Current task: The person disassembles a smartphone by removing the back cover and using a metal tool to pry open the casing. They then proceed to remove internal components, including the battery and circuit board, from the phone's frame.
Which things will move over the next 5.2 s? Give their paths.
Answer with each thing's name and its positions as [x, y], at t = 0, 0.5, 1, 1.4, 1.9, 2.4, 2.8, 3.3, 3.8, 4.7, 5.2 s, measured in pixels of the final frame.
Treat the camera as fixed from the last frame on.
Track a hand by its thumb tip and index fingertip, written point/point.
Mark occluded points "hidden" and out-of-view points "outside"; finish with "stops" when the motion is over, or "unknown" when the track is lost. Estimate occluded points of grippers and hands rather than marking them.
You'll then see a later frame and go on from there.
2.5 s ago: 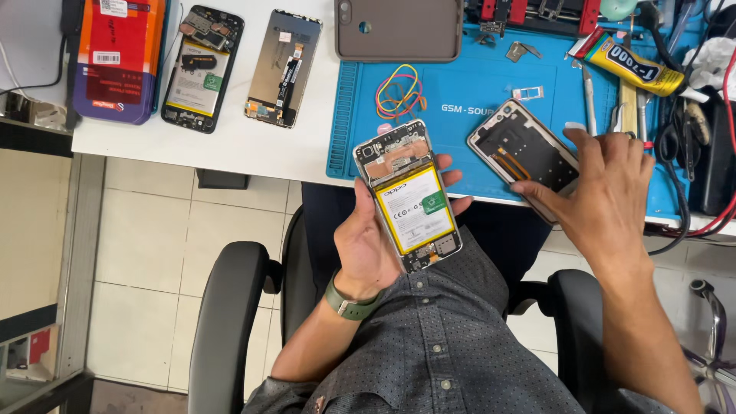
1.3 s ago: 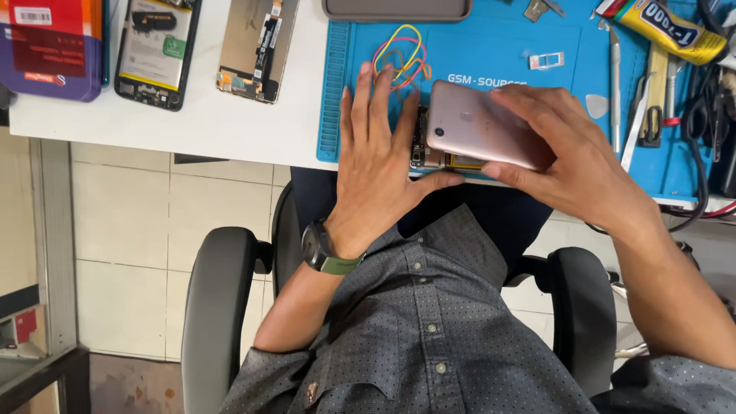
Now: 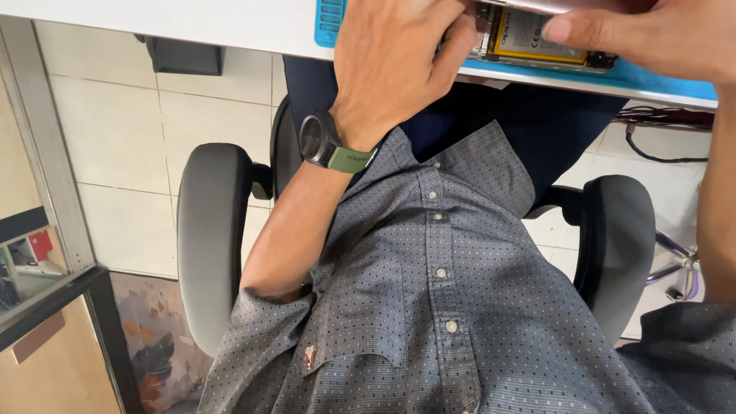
opened phone body with yellow-edged battery: [531, 34] [537, 27] [549, 15] [537, 11] [522, 32] [517, 31] [516, 29] [516, 31] [515, 34] [509, 32] [514, 26]
rose-gold phone back cover: [563, 5] outside outside outside [614, 10] [585, 65] [585, 61] [582, 67] [588, 56] outside [646, 2]
left hand: [467, 15]/[460, 17] [464, 15]/[452, 32] [484, 16]/outside [504, 24]/outside [494, 38]/outside [487, 47]/outside [488, 38]/outside [490, 34]/outside [489, 33]/outside [487, 23]/outside [491, 13]/outside

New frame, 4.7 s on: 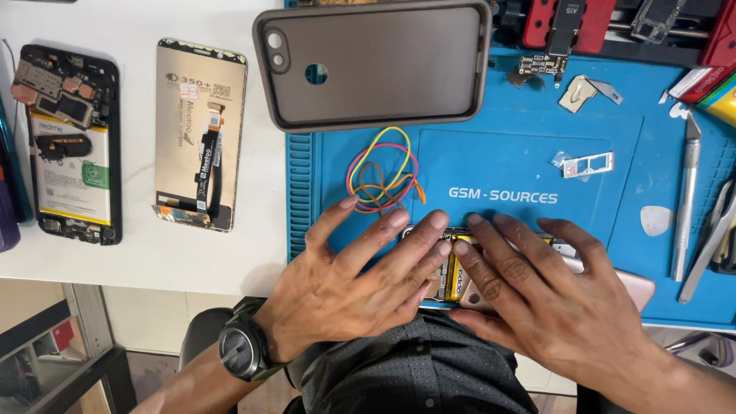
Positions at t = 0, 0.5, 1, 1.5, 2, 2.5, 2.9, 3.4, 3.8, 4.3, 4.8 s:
opened phone body with yellow-edged battery: [462, 269] [465, 269] [467, 266] [470, 275] [471, 291] [469, 282] [472, 279] [467, 270] [464, 272] [470, 288] [469, 289]
rose-gold phone back cover: [563, 285] [569, 284] [537, 290] [552, 287] [555, 295] [550, 293] [551, 289] [543, 285] [543, 284] [470, 288] [470, 279]
left hand: [436, 291]/[454, 249] [436, 291]/[452, 245] [434, 293]/[449, 250] [437, 311]/[452, 262] [441, 333]/[440, 288] [445, 321]/[449, 280] [431, 265]/[418, 245] [439, 244]/[427, 255] [437, 248]/[426, 264] [355, 344]/[349, 341] [390, 358]/[394, 328]
right hand: [447, 322]/[462, 249] [454, 318]/[465, 251] [522, 348]/[557, 265] [555, 345]/[590, 275] [554, 351]/[592, 279] [548, 341]/[594, 285] [550, 342]/[595, 283] [544, 336]/[591, 276] [544, 339]/[592, 278] [482, 340]/[488, 270] [498, 332]/[497, 254]

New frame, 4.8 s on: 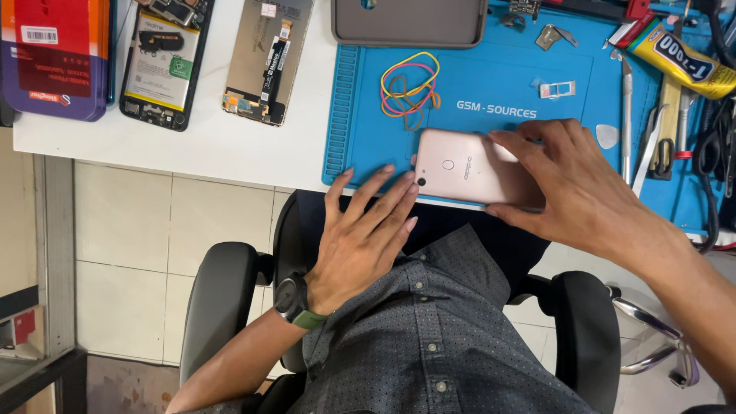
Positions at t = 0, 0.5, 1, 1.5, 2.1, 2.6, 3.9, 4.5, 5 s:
opened phone body with yellow-edged battery: [477, 173] [487, 180] [529, 269] [472, 169] [477, 173] stops
rose-gold phone back cover: [477, 169] [489, 175] [532, 258] [470, 158] [508, 158] [513, 147] stops
white tissue sheet: hidden hidden hidden hidden outside outside [487, 90] outside outside
small scrap of white tissue: hidden hidden hidden hidden hidden hidden hidden [624, 58] [529, 239]
left hand: [414, 225]/[419, 194] [430, 233]/[422, 194] [447, 288]/[466, 245] [385, 237]/[399, 216] outside outside [472, 79]/[531, 73] outside [531, 246]/[538, 242]
right hand: [498, 222]/[499, 144] [510, 237]/[504, 137] [519, 315]/[599, 197] [496, 221]/[501, 132] [515, 217]/[535, 129] [544, 176]/[573, 102] [584, 102]/[637, 17] [651, 65]/[709, 3] [536, 238]/[572, 200]

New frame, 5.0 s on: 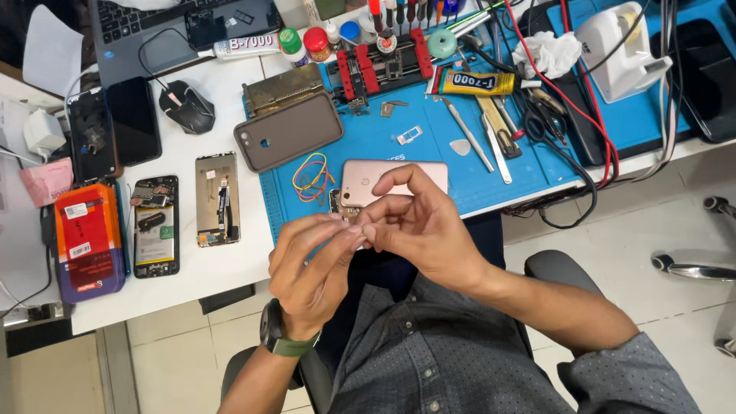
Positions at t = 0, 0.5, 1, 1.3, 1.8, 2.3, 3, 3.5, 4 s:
curved metal tweezers: [497, 152] [505, 147] [513, 142] [433, 246] [401, 316] [396, 318] [400, 321] [399, 302] [395, 299]
small scrap of white tissue: [360, 236] [354, 283] [342, 282] [353, 300] [369, 326] hidden hidden hidden hidden
left hand: [359, 239]/[355, 234] [347, 282]/[340, 285] [333, 281]/[343, 278] [341, 279]/[364, 288] [346, 326]/[379, 338] [359, 318]/[385, 328] unknown
right hand: [370, 233]/[382, 202] [487, 127]/[506, 122] [522, 129]/[518, 125] [434, 258]/[417, 236] [406, 327]/[397, 310] [403, 335]/[402, 324] [405, 340]/[401, 333] [404, 320]/[404, 315] [394, 315]/[394, 310]

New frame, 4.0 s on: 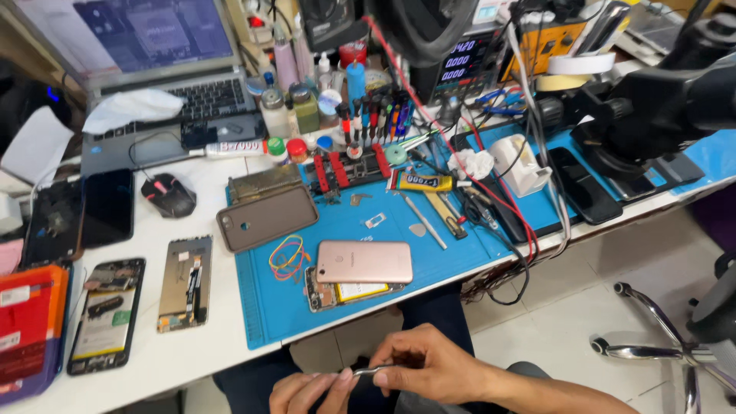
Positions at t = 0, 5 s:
curved metal tweezers: [375, 370] [420, 316]
left hand: [352, 376]/[350, 381] [352, 307]/[306, 257]
right hand: [376, 384]/[375, 382] [425, 329]/[421, 302]

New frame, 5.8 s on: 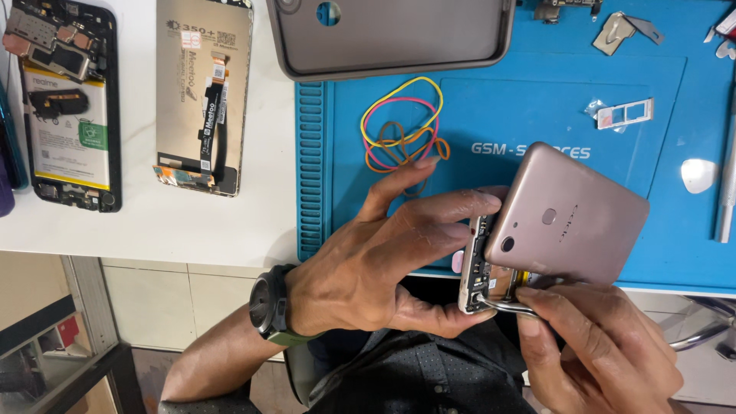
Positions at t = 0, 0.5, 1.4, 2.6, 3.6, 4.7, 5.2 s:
curved metal tweezers: [517, 308] [513, 311] [511, 306] [511, 305] [511, 309] [529, 318] [512, 316]
small scrap of white tissue: [480, 298] [476, 303] [475, 303] [475, 301] [475, 305] [493, 314] [475, 307]
left hand: [483, 328]/[466, 251] [483, 329]/[458, 256] [487, 327]/[453, 261] stops
right hand: [531, 312]/[535, 300] [527, 318]/[529, 303] [530, 316]/[533, 295] [528, 313]/[537, 297] [528, 319]/[532, 303] [544, 328]/[551, 307] [524, 327]/[532, 311]

